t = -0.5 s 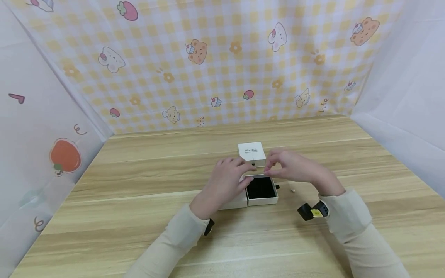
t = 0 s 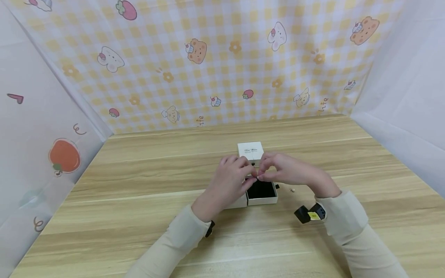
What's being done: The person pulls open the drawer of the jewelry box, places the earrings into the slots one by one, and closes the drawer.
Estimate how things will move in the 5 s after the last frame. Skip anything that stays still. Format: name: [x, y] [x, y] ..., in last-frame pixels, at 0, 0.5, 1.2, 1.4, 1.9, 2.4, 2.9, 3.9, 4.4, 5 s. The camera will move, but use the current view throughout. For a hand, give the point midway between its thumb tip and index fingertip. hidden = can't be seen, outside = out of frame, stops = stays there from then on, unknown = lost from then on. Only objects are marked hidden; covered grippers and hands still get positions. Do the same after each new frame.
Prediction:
small pearl earring: [258, 178] [257, 174] [254, 171] [253, 170] [253, 171] [253, 170] [255, 169] [254, 179] [255, 181] [255, 183]
left hand: [254, 180] [251, 176] [250, 174] [250, 175] [250, 174] [250, 173] [249, 177] [250, 187] stops
right hand: [258, 180] [256, 172] [254, 172] [255, 172] [255, 173] [256, 172] [258, 171] [255, 180] [256, 183] [256, 184]

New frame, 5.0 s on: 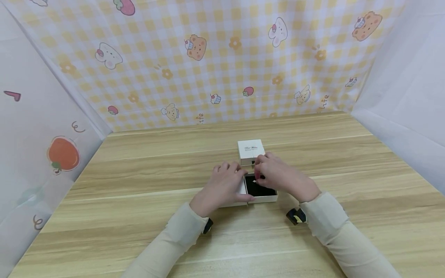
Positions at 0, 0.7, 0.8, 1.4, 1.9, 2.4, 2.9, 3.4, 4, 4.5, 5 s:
right hand: [256, 182] [255, 182] [255, 183] [255, 183] [254, 182] [255, 183] [264, 176] [282, 182] [291, 185] stops

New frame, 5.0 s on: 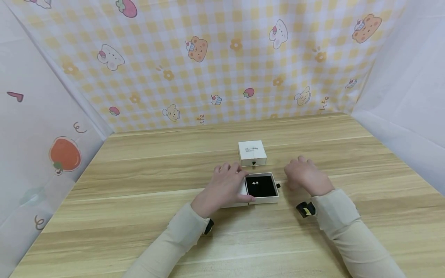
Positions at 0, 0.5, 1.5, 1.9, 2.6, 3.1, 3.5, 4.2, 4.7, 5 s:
small pearl earring: hidden hidden [259, 172] [255, 173] [254, 167] [255, 168] [254, 169] [260, 174] [259, 181] [257, 185]
left hand: [250, 189] [250, 188] [254, 176] [251, 178] [250, 172] [250, 172] [251, 173] [252, 180] [251, 186] [251, 187]
right hand: [291, 182] [289, 179] [260, 173] [255, 174] [257, 168] [255, 170] [255, 171] [260, 175] [259, 183] [258, 187]

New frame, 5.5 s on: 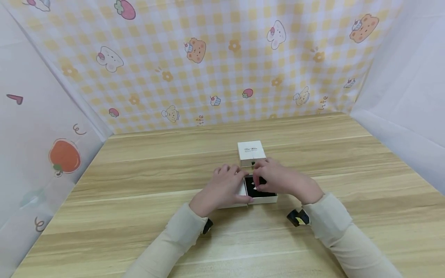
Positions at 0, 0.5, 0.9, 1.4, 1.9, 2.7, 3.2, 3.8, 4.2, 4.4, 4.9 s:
left hand: [250, 188] [250, 188] [250, 188] [250, 188] [250, 189] [249, 186] [239, 186] [228, 192] stops
right hand: [256, 190] [256, 192] [257, 193] [257, 193] [257, 193] [262, 176] [263, 184] stops

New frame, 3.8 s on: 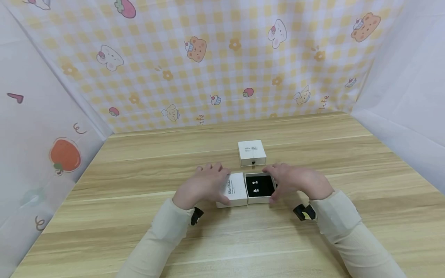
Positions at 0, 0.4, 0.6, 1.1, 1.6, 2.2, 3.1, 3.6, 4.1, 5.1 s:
white jewelry box drawer with black lining: [261, 188] [261, 188] [261, 188] [259, 188] [258, 188] [255, 188] [253, 188] stops
right hand: [264, 187] [265, 188] [265, 188] [263, 186] [261, 187] [257, 186] [254, 186] [252, 186] [249, 186] [244, 187]

